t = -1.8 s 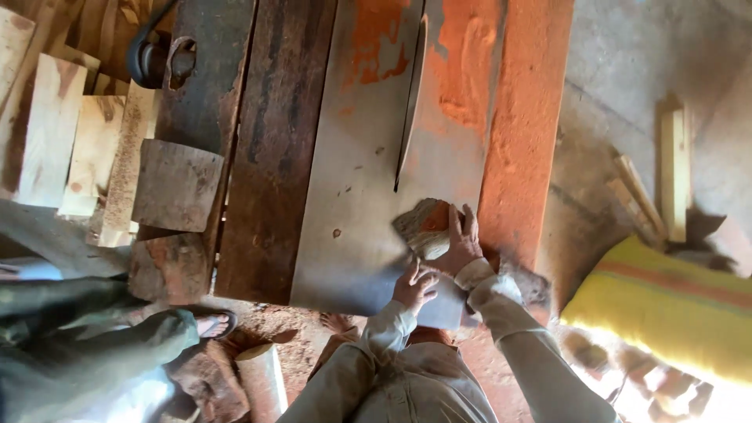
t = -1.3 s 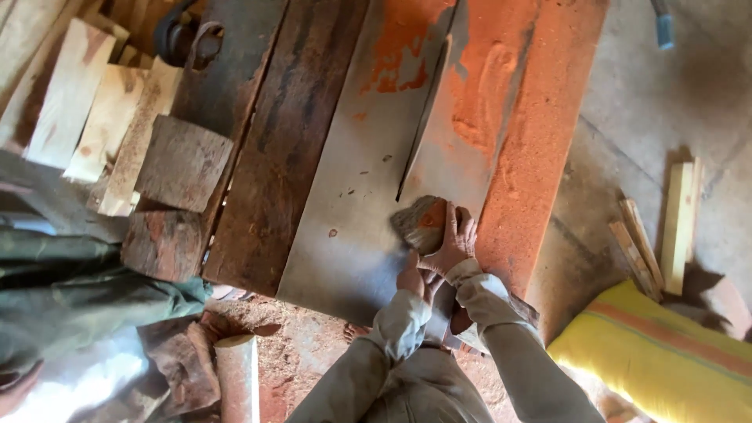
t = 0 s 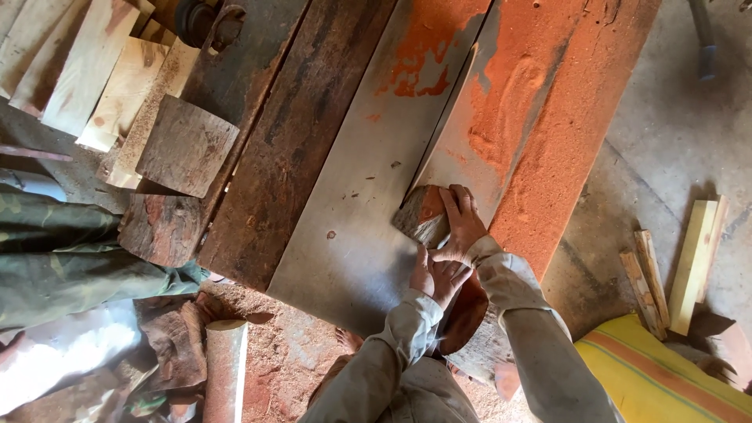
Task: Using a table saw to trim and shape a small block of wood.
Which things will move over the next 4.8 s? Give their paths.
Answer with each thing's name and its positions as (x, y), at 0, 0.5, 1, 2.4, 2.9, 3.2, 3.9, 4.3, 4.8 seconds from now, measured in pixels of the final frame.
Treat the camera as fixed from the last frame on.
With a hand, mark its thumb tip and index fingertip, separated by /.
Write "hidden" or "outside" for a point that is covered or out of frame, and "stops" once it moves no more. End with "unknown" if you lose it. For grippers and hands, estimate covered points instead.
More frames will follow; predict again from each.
small bark-covered wood block: (424, 215) (425, 206) (428, 198) (428, 221) (430, 215) (426, 214) (429, 208) (430, 205) (431, 197)
left hand: (419, 241)/(439, 243) (420, 233)/(440, 233) (422, 228)/(443, 227) (423, 238)/(413, 249) (425, 233)/(415, 243) (422, 231)/(423, 242) (416, 225)/(411, 243) (421, 216)/(407, 237) (417, 207)/(411, 227)
right hand: (431, 253)/(440, 189) (429, 246)/(442, 176) (428, 240)/(446, 169) (421, 246)/(458, 205) (423, 238)/(461, 201) (435, 248)/(442, 188) (433, 243)/(445, 183) (435, 241)/(450, 179) (436, 232)/(453, 170)

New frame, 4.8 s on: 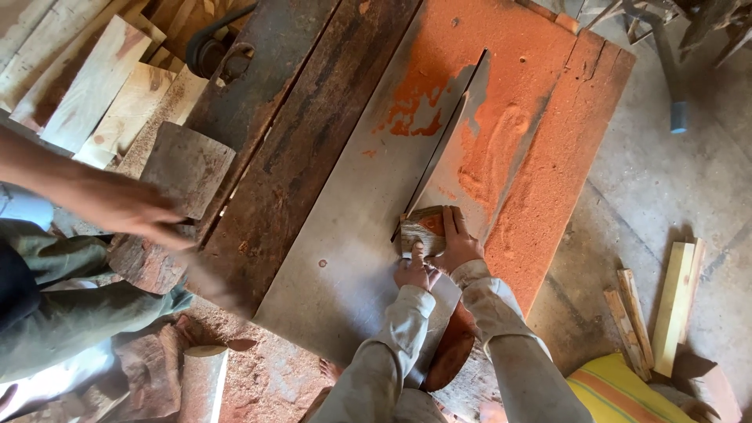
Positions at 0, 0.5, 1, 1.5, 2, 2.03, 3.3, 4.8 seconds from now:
small bark-covered wood block: (424, 231) (433, 220) (422, 272) (417, 262) (418, 254) (418, 254) (422, 242) (417, 264)
left hand: (410, 241)/(404, 259) (432, 231)/(411, 244) (417, 288)/(396, 289) (407, 278)/(390, 292) (414, 274)/(412, 283) (414, 272)/(414, 283) (410, 261)/(426, 279) (428, 289)/(413, 287)
right hand: (428, 267)/(446, 207) (431, 253)/(452, 196) (418, 309)/(450, 283) (410, 287)/(444, 254) (411, 279)/(444, 245) (411, 278)/(445, 244) (416, 264)/(450, 233) (425, 297)/(437, 236)

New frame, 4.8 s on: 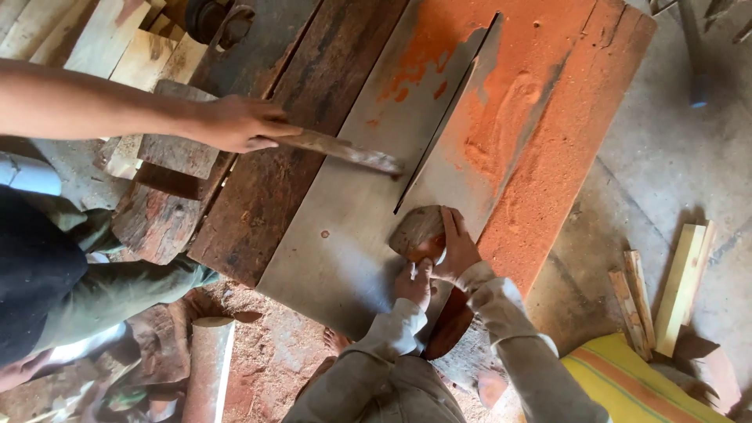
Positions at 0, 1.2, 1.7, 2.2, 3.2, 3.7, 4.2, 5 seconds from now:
small bark-covered wood block: (419, 234) (425, 215) (422, 213) (424, 210) (431, 201) (437, 192) (428, 234) (417, 229)
left hand: (430, 259)/(416, 258) (425, 233)/(413, 246) (421, 231)/(410, 245) (423, 226)/(414, 237) (430, 218)/(423, 225) (434, 205)/(427, 214) (422, 255)/(405, 262) (420, 242)/(401, 258)
right hand: (426, 267)/(440, 206) (420, 247)/(454, 190) (416, 242)/(451, 188) (417, 237)/(453, 184) (424, 223)/(460, 175) (429, 214)/(466, 169) (420, 275)/(459, 222) (420, 255)/(438, 214)

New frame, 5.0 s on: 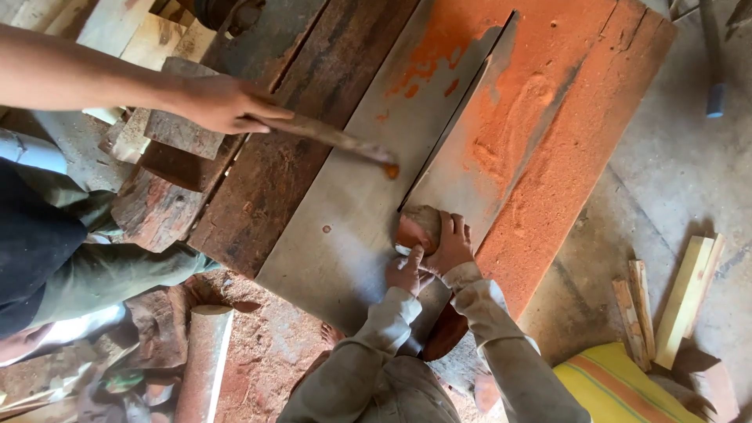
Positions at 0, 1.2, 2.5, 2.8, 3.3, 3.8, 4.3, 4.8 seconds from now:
small bark-covered wood block: (419, 229) (425, 215) (417, 251) (376, 301) outside outside hidden hidden
thick log chunk with reddish knot: (458, 357) (458, 357) (458, 357) (458, 357) (458, 357) (458, 357) (458, 357) (443, 350)
left hand: (422, 243)/(402, 257) (418, 232)/(404, 243) (397, 282)/(385, 273) (355, 333)/(349, 312) outside (318, 416)/(340, 388) (385, 379)/(400, 345) (414, 379)/(423, 332)
right hand: (421, 255)/(441, 215) (427, 233)/(450, 196) (414, 281)/(437, 231) (379, 327)/(410, 296) outside/(432, 408) outside (494, 392)/(514, 388) (447, 368)/(462, 368)

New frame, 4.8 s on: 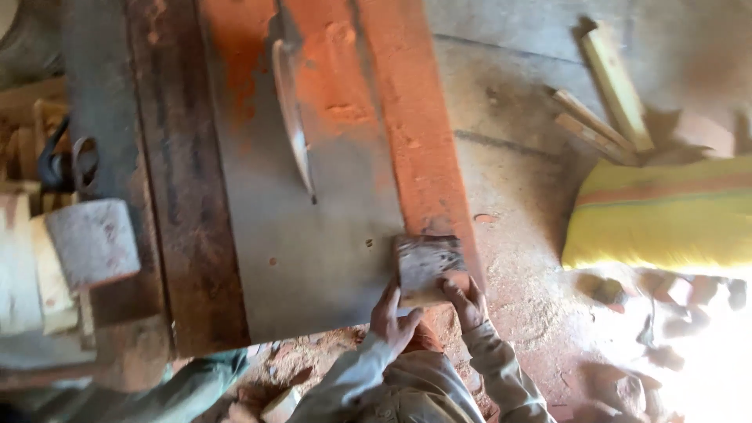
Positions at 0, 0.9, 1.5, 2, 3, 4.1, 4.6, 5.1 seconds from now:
thick log chunk with reddish knot: (431, 269) (359, 228) (352, 210) (349, 197) (348, 185) (338, 149) (384, 266) (367, 221)
left hand: (422, 307)/(401, 268) (364, 260)/(355, 258) (362, 231)/(370, 237) (357, 217)/(363, 228) (356, 204)/(361, 216) (330, 160)/(362, 182) (401, 287)/(374, 287) (381, 237)/(368, 253)
right hand: (449, 280)/(467, 272) (364, 269)/(385, 198) (352, 240)/(369, 181) (351, 228)/(369, 168) (347, 218)/(367, 156) (349, 185)/(365, 122) (406, 296)/(382, 232) (385, 261)/(377, 192)

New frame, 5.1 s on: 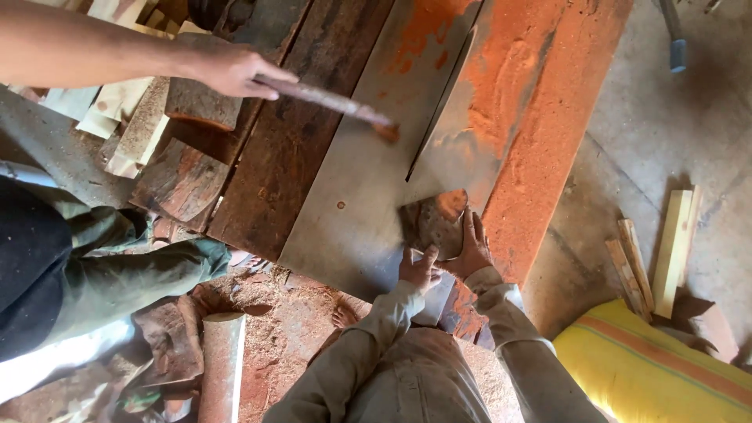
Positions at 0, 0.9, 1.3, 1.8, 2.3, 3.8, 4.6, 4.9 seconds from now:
thick log chunk with reddish knot: (437, 223) (438, 191) (439, 188) (439, 186) (442, 184) (451, 164) (441, 275) (439, 259)
left hand: (436, 245)/(407, 249) (437, 212)/(418, 224) (439, 208)/(417, 223) (439, 204)/(420, 215) (437, 205)/(420, 215) (447, 176)/(424, 192) (425, 310)/(409, 290) (434, 299)/(421, 294)
right hand: (432, 267)/(466, 206) (432, 230)/(469, 178) (431, 224)/(468, 175) (432, 223)/(469, 173) (433, 213)/(470, 169) (441, 193)/(481, 153) (427, 312)/(471, 276) (421, 291)/(480, 251)

